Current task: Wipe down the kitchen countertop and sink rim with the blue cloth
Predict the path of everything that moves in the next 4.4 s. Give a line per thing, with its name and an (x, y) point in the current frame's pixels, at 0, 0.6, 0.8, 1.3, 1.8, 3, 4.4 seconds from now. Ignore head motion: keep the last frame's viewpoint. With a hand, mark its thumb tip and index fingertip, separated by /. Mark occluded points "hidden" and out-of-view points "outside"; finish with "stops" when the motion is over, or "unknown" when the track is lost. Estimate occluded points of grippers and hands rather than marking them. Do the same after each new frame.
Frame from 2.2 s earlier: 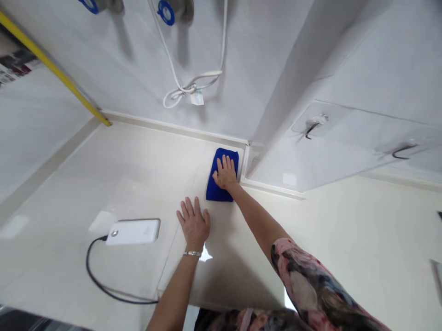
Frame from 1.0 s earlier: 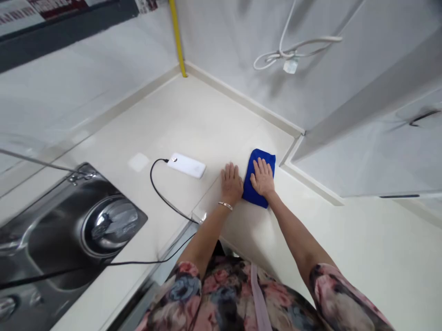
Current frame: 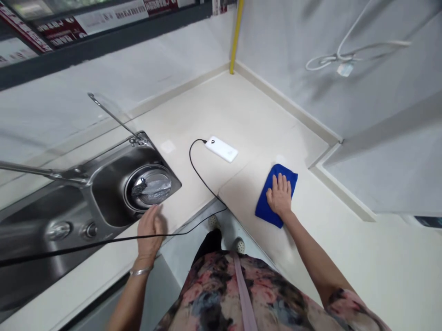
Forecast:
blue cloth: (277, 195) (266, 165) (267, 152) (252, 124) (215, 111) (159, 140) (200, 110)
left hand: (157, 220)/(160, 208) (130, 237)/(122, 228) (130, 235)/(119, 229) (129, 239)/(118, 228) (129, 243)/(122, 232) (128, 242)/(125, 234) (128, 246)/(125, 237)
right hand: (269, 191)/(273, 176) (260, 159)/(268, 149) (260, 145)/(266, 136) (245, 120)/(249, 112) (208, 111)/(209, 101) (151, 141)/(143, 133) (192, 110)/(190, 101)

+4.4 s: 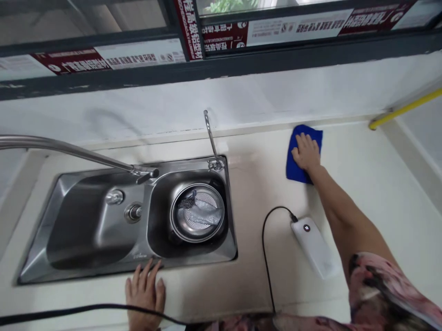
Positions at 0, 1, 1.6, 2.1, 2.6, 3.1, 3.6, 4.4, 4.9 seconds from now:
blue cloth: (304, 154) (220, 153) (215, 153) (219, 154) (200, 154) (176, 154) (157, 154) (188, 153) (169, 154)
left hand: (158, 280)/(160, 262) (159, 283)/(162, 265) (160, 281)/(162, 264) (134, 287)/(133, 270) (128, 290)/(123, 275) (128, 292)/(123, 276) (128, 293)/(119, 276) (128, 293)/(125, 276) (131, 295)/(129, 277)
right hand: (294, 149)/(296, 135) (211, 152)/(196, 151) (234, 146)/(226, 145) (196, 159)/(201, 143) (179, 164)/(182, 149) (156, 159)/(157, 152) (134, 158)/(137, 155) (179, 161)/(171, 151) unknown

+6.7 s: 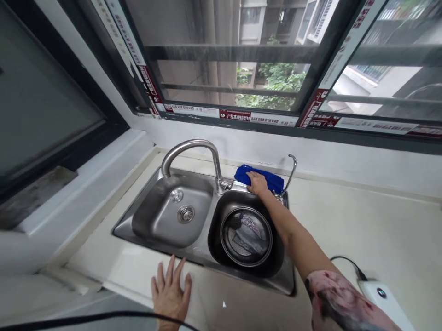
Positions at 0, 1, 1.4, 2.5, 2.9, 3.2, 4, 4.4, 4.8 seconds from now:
blue cloth: (259, 179) (265, 198) (214, 292) (171, 268) (165, 274) (138, 266) (96, 250) (101, 248) (128, 267)
left hand: (184, 274)/(183, 258) (192, 273)/(188, 257) (151, 290)/(162, 264) (161, 277)/(166, 259) (184, 261)/(183, 246) (153, 248)/(150, 237) (101, 237)/(89, 240) (108, 238)/(98, 238) (139, 255)/(128, 248)
right hand: (250, 186)/(246, 172) (270, 202)/(271, 204) outside/(194, 308) (230, 295)/(221, 273) (236, 292)/(229, 278) stops

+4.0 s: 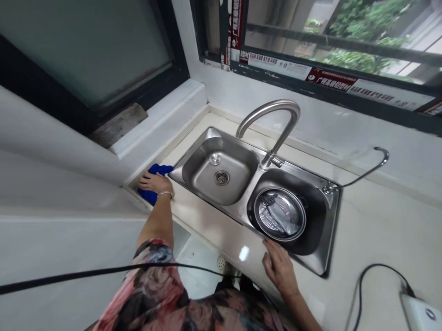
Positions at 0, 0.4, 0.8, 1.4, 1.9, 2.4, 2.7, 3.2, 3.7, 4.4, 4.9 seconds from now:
blue cloth: (153, 183) (157, 182) (179, 204) (232, 244) (258, 247) (280, 262) (301, 277) (305, 272) (297, 289) (248, 237) (275, 273)
left hand: (158, 174)/(148, 173) (162, 176)/(154, 174) (188, 197)/(179, 189) (240, 256)/(249, 242) (245, 247)/(252, 237) (259, 251)/(264, 235) (276, 266)/(285, 251) (280, 269)/(291, 257) (245, 261)/(254, 254) (209, 219)/(205, 205) (210, 221)/(206, 206)
right hand: (268, 255)/(263, 242) (269, 254)/(264, 241) (269, 254)/(264, 241) (273, 252)/(268, 236) (268, 267)/(260, 247) (291, 289)/(282, 265) (313, 306)/(305, 281) (313, 291)/(312, 264) (306, 315)/(299, 285) (250, 254)/(244, 235) (277, 298)/(276, 285)

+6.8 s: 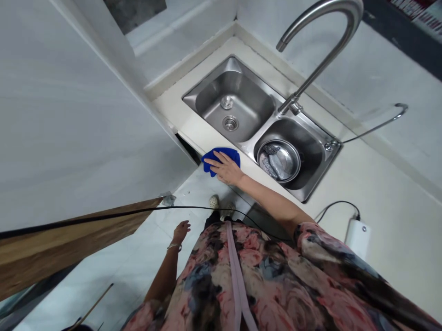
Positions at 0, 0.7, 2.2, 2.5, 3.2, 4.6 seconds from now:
blue cloth: (222, 161) (271, 203) (234, 171) (218, 158) (223, 160) (315, 189)
left hand: (190, 220)/(189, 222) (198, 212)/(197, 212) (194, 221)/(193, 223) (194, 227)/(192, 229) (184, 184)/(184, 185) (228, 148)/(230, 139)
right hand: (219, 175)/(210, 172) (270, 219)/(258, 215) (228, 185)/(218, 178) (212, 171)/(202, 163) (219, 166)/(213, 157) (315, 183)/(309, 180)

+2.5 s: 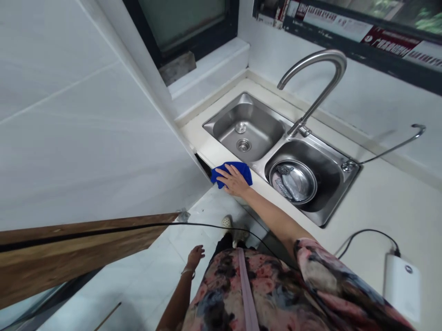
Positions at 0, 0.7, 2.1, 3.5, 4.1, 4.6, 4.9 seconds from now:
blue cloth: (231, 175) (235, 176) (336, 212) (362, 178) (345, 192) (366, 172) (373, 164)
left hand: (206, 244)/(204, 246) (199, 198)/(199, 199) (240, 166)/(243, 158) (238, 165)/(239, 159) (239, 166)/(237, 158) stops
right hand: (225, 186)/(216, 179) (231, 182)/(226, 174) (335, 205)/(328, 201) (351, 169)/(355, 169) (333, 191)/(334, 186) (361, 169)/(362, 163) (371, 161)/(375, 154)

